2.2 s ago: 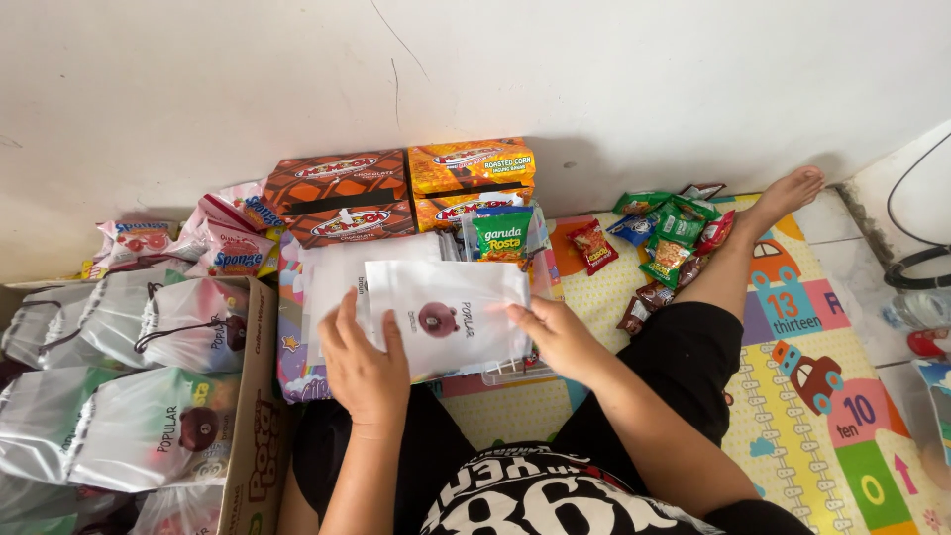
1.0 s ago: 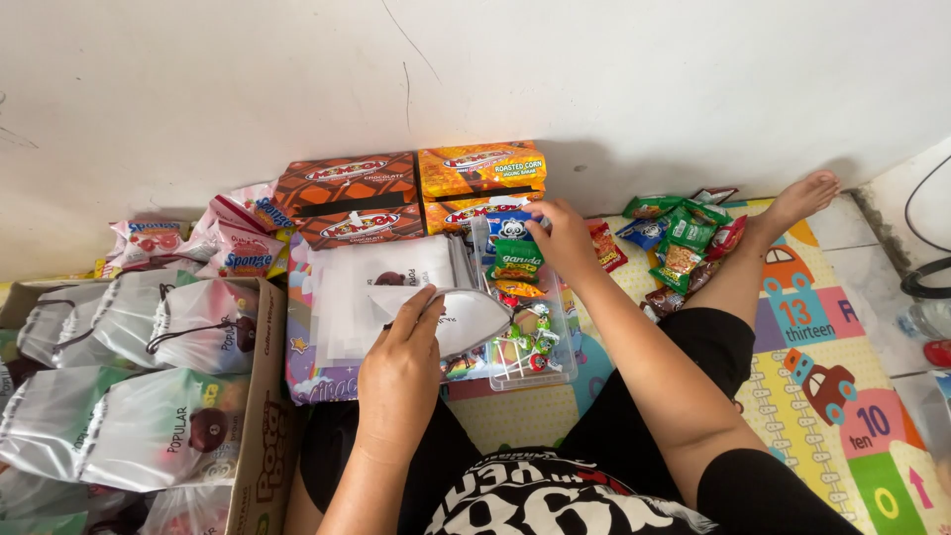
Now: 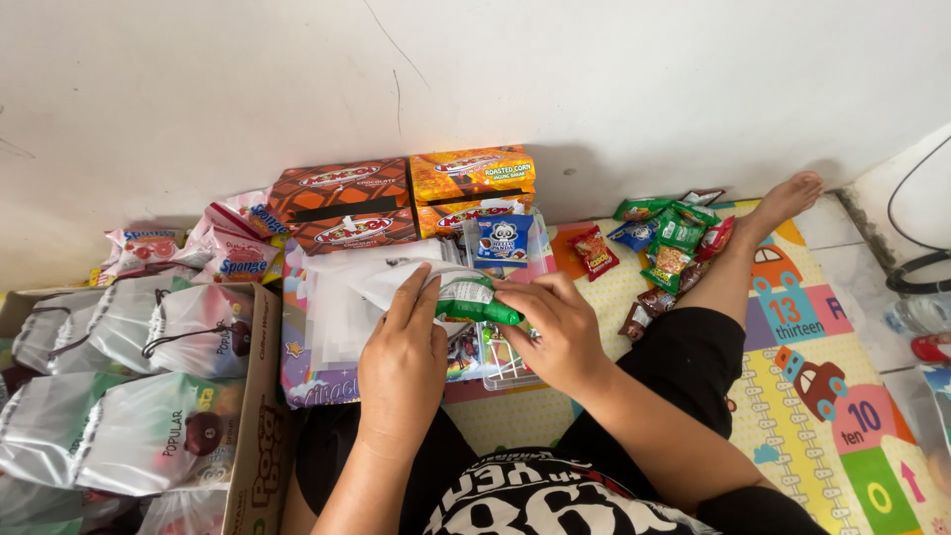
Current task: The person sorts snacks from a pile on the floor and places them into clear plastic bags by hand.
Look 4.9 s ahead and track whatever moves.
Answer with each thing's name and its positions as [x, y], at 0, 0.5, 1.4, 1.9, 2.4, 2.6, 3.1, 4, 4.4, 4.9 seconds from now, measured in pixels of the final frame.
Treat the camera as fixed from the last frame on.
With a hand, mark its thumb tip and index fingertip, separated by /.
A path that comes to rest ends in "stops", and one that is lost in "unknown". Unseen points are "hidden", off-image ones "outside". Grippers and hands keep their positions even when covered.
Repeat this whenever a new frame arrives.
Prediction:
frosted drawstring bag with bear print: [423, 290] [405, 321] [488, 329] [491, 345] [424, 318] [396, 314] [401, 320] [420, 325] [448, 334] [455, 336]
green Garuda peanut packet: [475, 302] [435, 317] [473, 331] [473, 357] [418, 349] [399, 344] [401, 350] [418, 356] [443, 357] [451, 365]
blue panda snack packet: [502, 241] [502, 241] [502, 241] [502, 241] [502, 241] [502, 242] [487, 248] [525, 272] [489, 303] [457, 314]
left hand: [421, 324]/[435, 282] [469, 360]/[495, 306] [428, 301]/[443, 334] [434, 307]/[459, 330] [357, 305]/[378, 325] [328, 301]/[358, 318] [335, 307]/[364, 319] [354, 311]/[382, 321] [384, 314]/[411, 334] [396, 313]/[419, 327]
right hand: [496, 314]/[495, 297] [484, 322]/[482, 324] [541, 347]/[536, 352] [508, 315]/[500, 320] [520, 266]/[514, 258] [512, 249]/[530, 234] [492, 255]/[506, 244] [528, 274]/[556, 224] [512, 307]/[518, 266] [500, 337]/[494, 313]

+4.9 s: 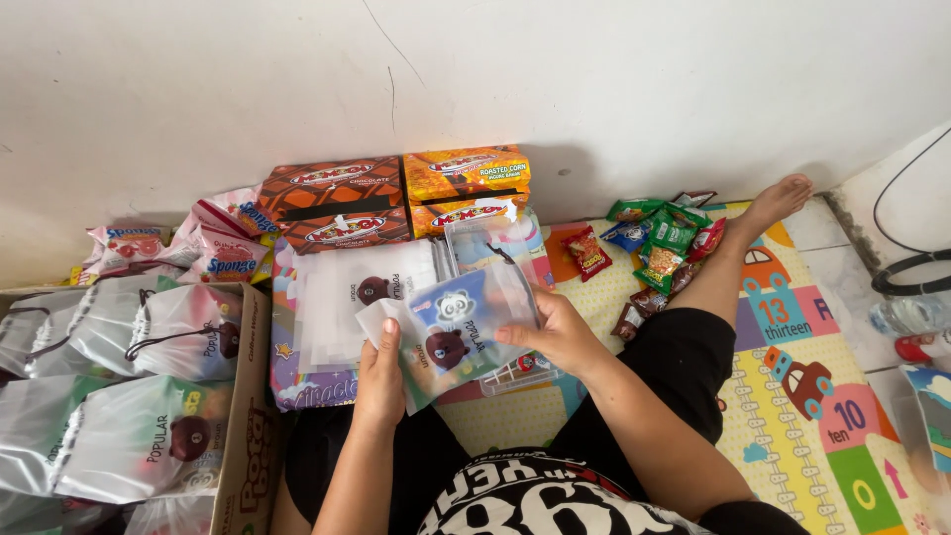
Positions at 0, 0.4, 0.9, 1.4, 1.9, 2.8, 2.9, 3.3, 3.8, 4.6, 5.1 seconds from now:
frosted drawstring bag with bear print: [450, 331] [461, 333] [456, 335] [451, 321] [482, 294] [416, 308] [427, 312] [443, 326] [444, 324] [452, 330] [434, 327]
green Garuda peanut packet: [446, 361] [472, 362] [464, 368] [458, 329] [452, 288] [377, 304] [385, 305] [409, 312] [415, 314] [426, 316] [393, 312]
blue panda snack packet: [453, 309] [432, 327] [418, 331] [409, 346] [481, 345] [421, 354] [427, 361] [446, 370] [455, 365] hidden hidden
small orange Momogi snack packet: hidden hidden hidden hidden hidden [530, 258] [533, 258] [493, 328] [491, 327] [477, 362] [426, 371]
left hand: [391, 308]/[414, 323] [475, 371]/[445, 316] [468, 362]/[447, 330] [453, 355]/[438, 332] [389, 339]/[364, 311] [377, 324]/[373, 320] [390, 322]/[384, 317] [424, 331]/[418, 325] [434, 327]/[422, 315] [440, 327]/[427, 316] [403, 327]/[392, 321]
right hand: [495, 333]/[489, 309] [520, 312]/[499, 316] [506, 348]/[499, 330] [527, 306]/[527, 298] [489, 322]/[502, 276] [548, 260]/[539, 244] [554, 258]/[550, 234] [522, 310]/[506, 291] [510, 310]/[510, 301] [498, 336]/[509, 324] [526, 295]/[533, 286]

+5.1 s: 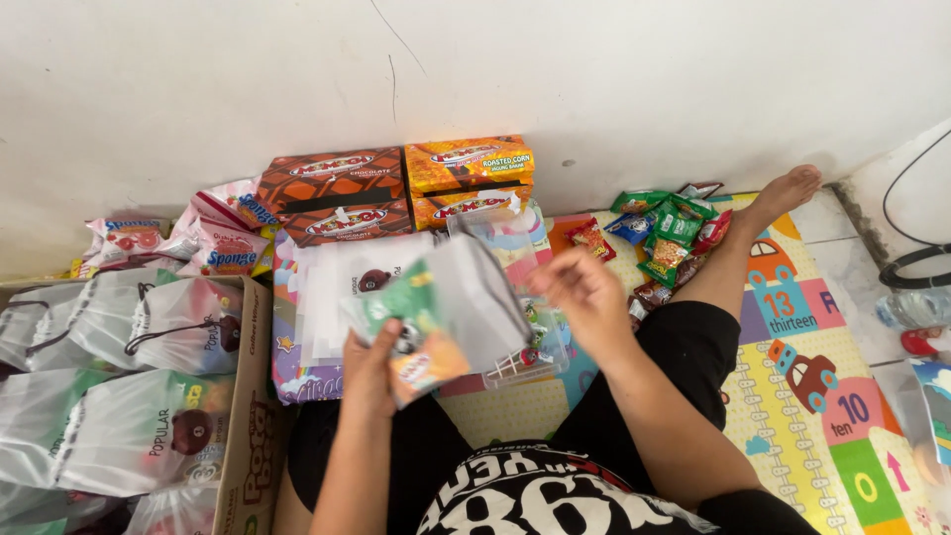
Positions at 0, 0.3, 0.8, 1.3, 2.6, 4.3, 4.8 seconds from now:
frosted drawstring bag with bear print: [435, 320] [412, 326] [432, 324] [448, 307] [478, 318] hidden hidden
green Garuda peanut packet: [394, 305] [362, 309] [380, 322] [404, 315] hidden hidden hidden
small orange Momogi snack packet: [426, 364] [384, 380] [425, 369] [453, 352] hidden hidden hidden
red lollipop: hidden [494, 298] [523, 261] [449, 295] hidden hidden hidden
left hand: [403, 320]/[393, 313] [357, 322]/[368, 305] [382, 335]/[390, 308] [409, 331]/[418, 300] [385, 329]/[391, 301] unknown
right hand: [528, 288]/[535, 279] [510, 316]/[500, 293] [520, 276]/[524, 247] [562, 298]/[543, 250] [491, 323]/[495, 295] [635, 267]/[638, 253] [659, 268]/[692, 250]

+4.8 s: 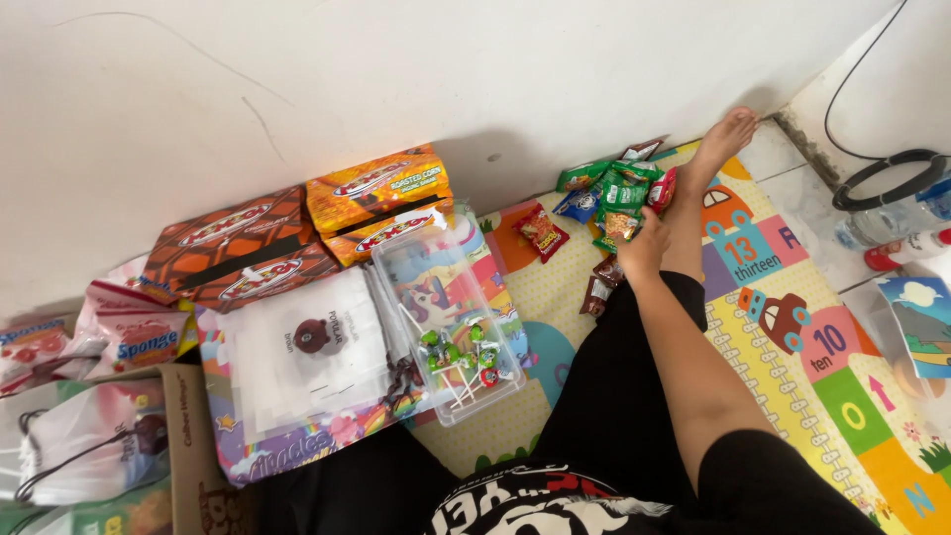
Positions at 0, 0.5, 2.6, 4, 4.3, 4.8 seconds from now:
green Garuda peanut packet: [620, 230] [577, 218] [397, 237] stops
brown panda snack packet: hidden hidden hidden [554, 224] [463, 331] [459, 316]
right hand: [613, 236]/[641, 211] [582, 230]/[598, 214] [638, 198]/[648, 175] [569, 238]/[565, 234] [486, 403]/[474, 381] [465, 324]/[460, 301]

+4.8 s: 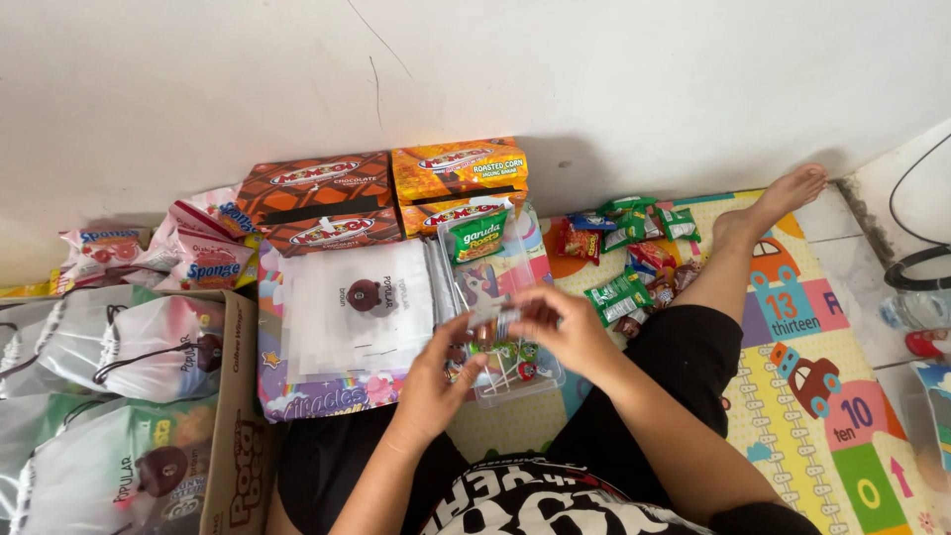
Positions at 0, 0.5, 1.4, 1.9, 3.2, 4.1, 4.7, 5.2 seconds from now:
brown panda snack packet: [513, 318] [479, 251] [494, 290] [494, 290] [489, 250] [500, 274] stops
small orange Momogi snack packet: hidden hidden hidden [451, 177] [486, 272] [496, 295] stops
frosted drawstring bag with bear print: [357, 300] [357, 300] [357, 300] [357, 300] [357, 300] [382, 295] [438, 307] [421, 304]
left hand: [485, 357]/[472, 317] [430, 323]/[418, 305] [431, 325]/[423, 307] [432, 321]/[423, 303] [479, 289]/[471, 276] [410, 294]/[408, 292] [389, 313]/[406, 307] [398, 323]/[403, 290]
right hand: [513, 327]/[513, 304] [501, 251]/[505, 233] [426, 189]/[430, 184] [469, 182]/[461, 181] [505, 250]/[500, 237] [525, 290]/[520, 267] [472, 315]/[480, 312] [497, 240]/[488, 212]

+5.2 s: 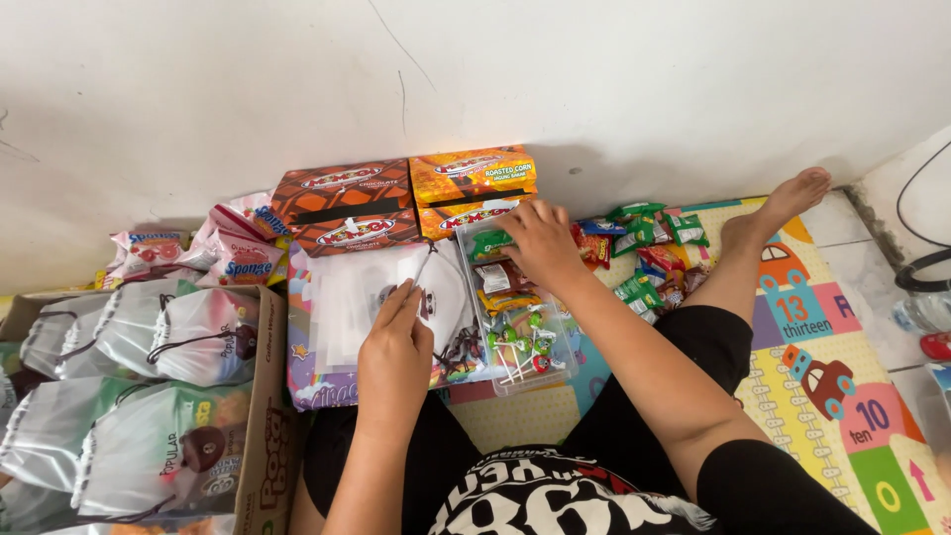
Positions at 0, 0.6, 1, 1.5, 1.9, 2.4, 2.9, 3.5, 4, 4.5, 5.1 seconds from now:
green Garuda peanut packet: [492, 242] [482, 309] [445, 320] [460, 356] [447, 354] [377, 350] [407, 356] [411, 351] [443, 350] [446, 359] [456, 363]
brown panda snack packet: [502, 276] [502, 276] [502, 276] [502, 276] [502, 276] [498, 280] [510, 317] [503, 330] [504, 307] [492, 307] [478, 320]
frosted drawstring bag with bear print: [434, 302] [420, 286] [456, 315] [485, 341] [468, 333] [387, 320] [411, 326] [416, 324] [456, 327] [459, 329] [466, 330]
left hand: [412, 325]/[416, 294] [457, 323]/[465, 288] [531, 395]/[554, 371] [410, 312]/[430, 324] [456, 367]/[437, 339] [372, 349]/[363, 332] [402, 350]/[392, 335] [411, 343]/[393, 325] [442, 359]/[428, 337] [446, 360]/[427, 321] [445, 355]/[433, 336]
right hand: [508, 250]/[500, 223] [488, 325]/[512, 287] [488, 322]/[501, 296] [501, 323]/[500, 303] [497, 322]/[487, 307] [524, 293]/[506, 269] [530, 302]/[520, 278] [515, 326]/[508, 315] [531, 296]/[525, 291] [540, 306]/[520, 293] [494, 356]/[501, 303]

